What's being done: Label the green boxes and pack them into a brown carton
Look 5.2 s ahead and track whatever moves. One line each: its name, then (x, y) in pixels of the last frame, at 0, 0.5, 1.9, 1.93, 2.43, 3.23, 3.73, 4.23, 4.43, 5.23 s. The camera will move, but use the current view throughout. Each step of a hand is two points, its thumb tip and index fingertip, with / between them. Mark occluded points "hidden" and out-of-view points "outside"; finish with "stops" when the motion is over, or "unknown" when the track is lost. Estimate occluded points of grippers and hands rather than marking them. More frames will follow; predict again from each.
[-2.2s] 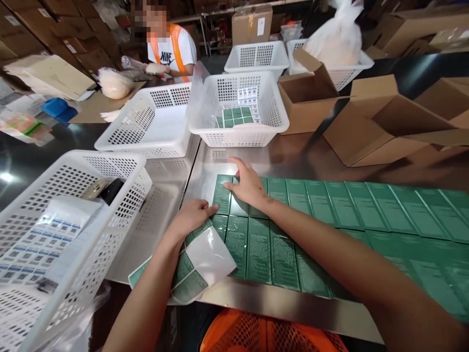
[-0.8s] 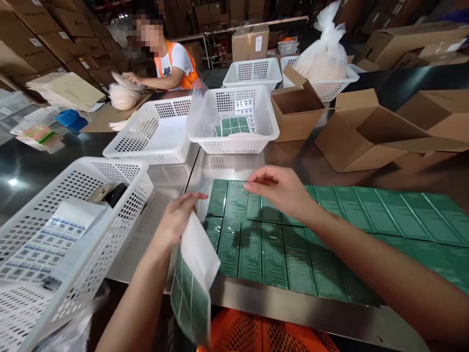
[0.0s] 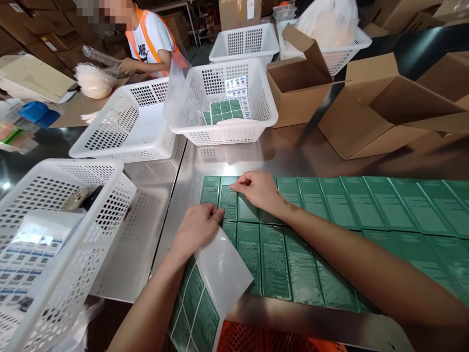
sheet of green labels: (209, 288) (207, 293) (230, 306) (231, 308) outside (214, 298) (221, 284) (223, 280) (224, 278) (249, 282)
green label sticker: hidden hidden (275, 324) (276, 327) outside (255, 213) (249, 205) (249, 205) (249, 205) (255, 203)
green label sticker: hidden hidden outside hidden hidden hidden hidden hidden hidden (296, 338)
green label sticker: hidden hidden (192, 302) (192, 306) (195, 329) hidden hidden hidden hidden (223, 240)
left hand: (221, 210)/(215, 224) (222, 210)/(214, 223) (195, 289)/(183, 243) (194, 289)/(183, 252) (192, 293)/(183, 284) (243, 220)/(236, 231) (240, 213)/(234, 226) (241, 212)/(235, 224) (241, 212)/(235, 223) (204, 192)/(217, 215)
right hand: (231, 186)/(235, 189) (230, 187)/(236, 191) (273, 293)/(265, 269) (275, 297)/(267, 276) (302, 307)/(301, 312) (256, 190)/(258, 189) (250, 187)/(251, 189) (251, 187)/(252, 191) (251, 187)/(253, 187) (269, 255)/(261, 259)

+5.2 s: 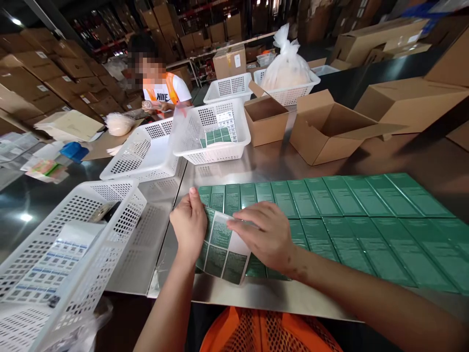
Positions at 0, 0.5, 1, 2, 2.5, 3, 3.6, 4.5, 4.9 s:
sheet of green labels: (223, 246) (212, 274) (235, 274) (234, 258) (233, 250) (235, 255) (222, 242) (259, 279) (262, 279)
green label sticker: (221, 231) (252, 202) stops
green label sticker: (208, 223) hidden hidden hidden (225, 224) (224, 231) (275, 244) (268, 206) (268, 206)
left hand: (194, 188)/(205, 208) (229, 197)/(231, 214) (244, 212)/(242, 224) (223, 193)/(222, 209) (220, 193)/(226, 196) (227, 207)/(232, 201) (210, 201)/(211, 197) (262, 215)/(263, 225) (260, 215)/(260, 224)
right hand: (234, 224)/(229, 228) (255, 188)/(255, 187) (248, 189)/(250, 192) (246, 195)/(248, 184) (240, 217)/(239, 215) (238, 230)/(232, 227) (282, 215)/(278, 230) (266, 191)/(267, 193) (267, 191)/(270, 194)

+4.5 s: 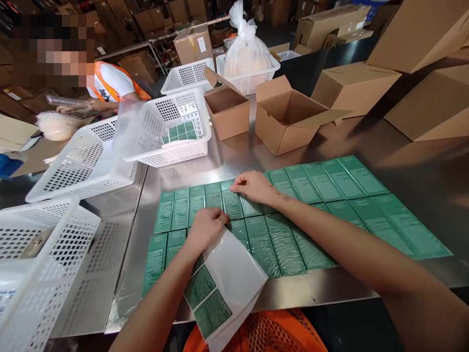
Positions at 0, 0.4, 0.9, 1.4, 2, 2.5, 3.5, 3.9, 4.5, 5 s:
sheet of green labels: (224, 286) (226, 285) (160, 277) (140, 274) outside (210, 293) outside outside (211, 337) (215, 303)
green label sticker: hidden hidden hidden (164, 305) (243, 333) (241, 288) (239, 255) (239, 254) (241, 249) (241, 249)
green label sticker: hidden hidden hidden (127, 322) (192, 340) (194, 264) (230, 346) (230, 346) (215, 303) outside
green label sticker: hidden hidden hidden (111, 316) (156, 325) (172, 261) hidden hidden hidden hidden
left hand: (226, 215)/(228, 225) (225, 215)/(225, 225) (106, 224)/(122, 248) (32, 252)/(71, 242) (171, 301)/(147, 252) (169, 248)/(168, 226) (231, 267)/(227, 285) (232, 267)/(229, 284) (194, 239)/(193, 267) (188, 210)/(185, 242)
right hand: (231, 188)/(232, 190) (232, 188)/(235, 190) (226, 189)/(231, 178) (177, 283)/(156, 265) (252, 309)/(244, 291) unknown

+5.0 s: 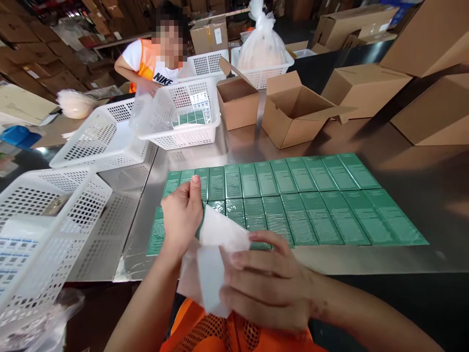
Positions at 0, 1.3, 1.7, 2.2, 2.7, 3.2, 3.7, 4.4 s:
sheet of green labels: (214, 249) (257, 308) (248, 291) (223, 258) (249, 259) (192, 243) (231, 255) (236, 249)
green label sticker: (212, 279) (258, 229) stops
green label sticker: hidden hidden hidden (228, 214) (225, 219) (258, 170) (248, 185) (249, 188)
left hand: (196, 180)/(191, 206) (250, 237)/(244, 251) (240, 224)/(234, 238) (221, 189)/(226, 191) (223, 191)/(220, 181) (227, 181)/(227, 185) (245, 191)/(244, 201) (246, 193)/(242, 201)
right hand: (240, 279)/(231, 293) (254, 211)/(258, 214) (257, 213)/(261, 180) (238, 212)/(236, 199) (238, 223)/(227, 220) (267, 156)/(268, 156) (249, 168)/(251, 172) (248, 171)/(249, 174)

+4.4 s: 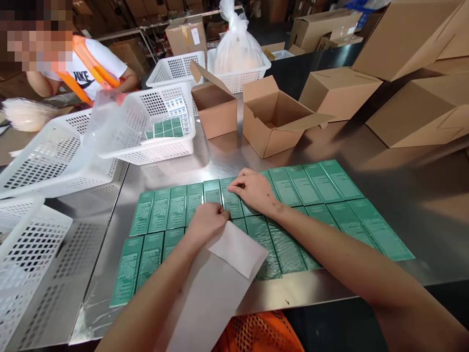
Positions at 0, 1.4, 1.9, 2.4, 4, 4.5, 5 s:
two rows of green boxes: (244, 217) (244, 217) (244, 217) (241, 226) (167, 246) stops
sheet of green labels: hidden hidden hidden hidden hidden (153, 129) (61, 71)

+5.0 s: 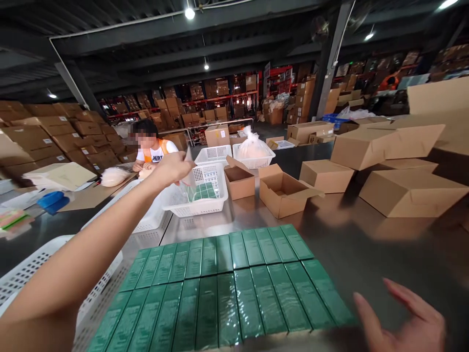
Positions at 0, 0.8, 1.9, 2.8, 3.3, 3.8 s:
sheet of green labels: (188, 170) (226, 331) (259, 233) outside outside outside
green label sticker: hidden hidden hidden outside (216, 344) (221, 294)
left hand: (194, 165)/(190, 166) (224, 258)/(223, 248) (224, 254)/(220, 226) (184, 307)/(182, 290) (189, 294)/(186, 285) (186, 293)/(169, 329)
right hand: (350, 283)/(367, 266) (258, 270)/(268, 250) (265, 272)/(271, 261) outside/(270, 320) outside (225, 274)/(227, 274)

